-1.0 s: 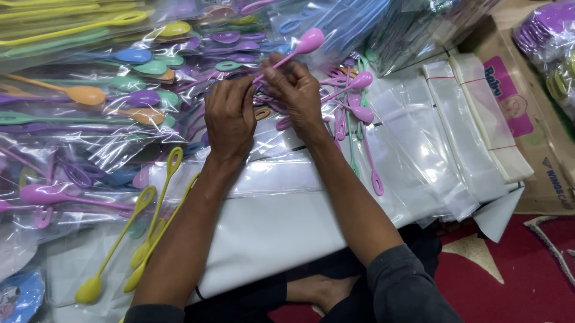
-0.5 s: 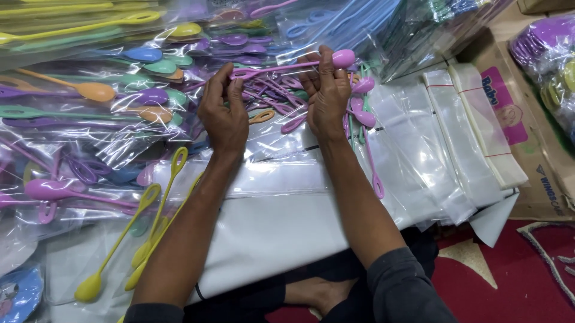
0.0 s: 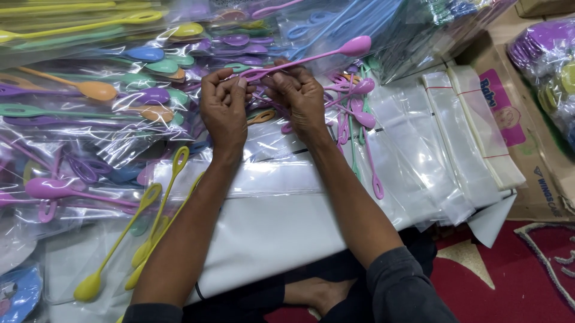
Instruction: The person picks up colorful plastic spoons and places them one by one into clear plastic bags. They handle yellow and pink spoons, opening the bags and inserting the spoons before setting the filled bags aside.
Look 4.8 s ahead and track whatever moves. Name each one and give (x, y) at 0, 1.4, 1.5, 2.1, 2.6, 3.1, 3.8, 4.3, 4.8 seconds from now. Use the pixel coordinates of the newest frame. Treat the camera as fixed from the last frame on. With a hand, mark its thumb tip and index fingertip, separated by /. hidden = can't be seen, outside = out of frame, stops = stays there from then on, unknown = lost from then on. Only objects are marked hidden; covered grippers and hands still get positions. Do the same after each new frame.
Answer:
pink long-handled plastic spoon: (305, 60) (326, 48) (328, 44) (326, 47) (328, 47) (326, 49) (321, 51) stops
clear plastic bag: (295, 65) (312, 57) (313, 54) (312, 56) (314, 56) (312, 56) (305, 58) stops
left hand: (241, 80)/(230, 69) (264, 90)/(267, 80) (264, 89)/(267, 80) (262, 92)/(266, 81) (263, 90)/(267, 79) (261, 92)/(266, 81) (253, 84)/(248, 79) stops
right hand: (278, 77)/(281, 65) (282, 68)/(279, 67) (275, 76)/(275, 65) (280, 76)/(275, 75) (279, 76)/(277, 73) (279, 78)/(281, 79) (285, 74)/(286, 72) stops

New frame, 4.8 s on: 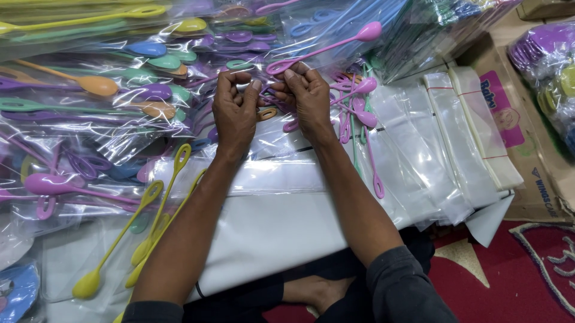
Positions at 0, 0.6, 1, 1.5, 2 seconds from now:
left hand: (255, 82)/(248, 78) (254, 82)/(239, 76) (254, 83)/(240, 76) (254, 83)/(242, 77) (250, 82)/(237, 73)

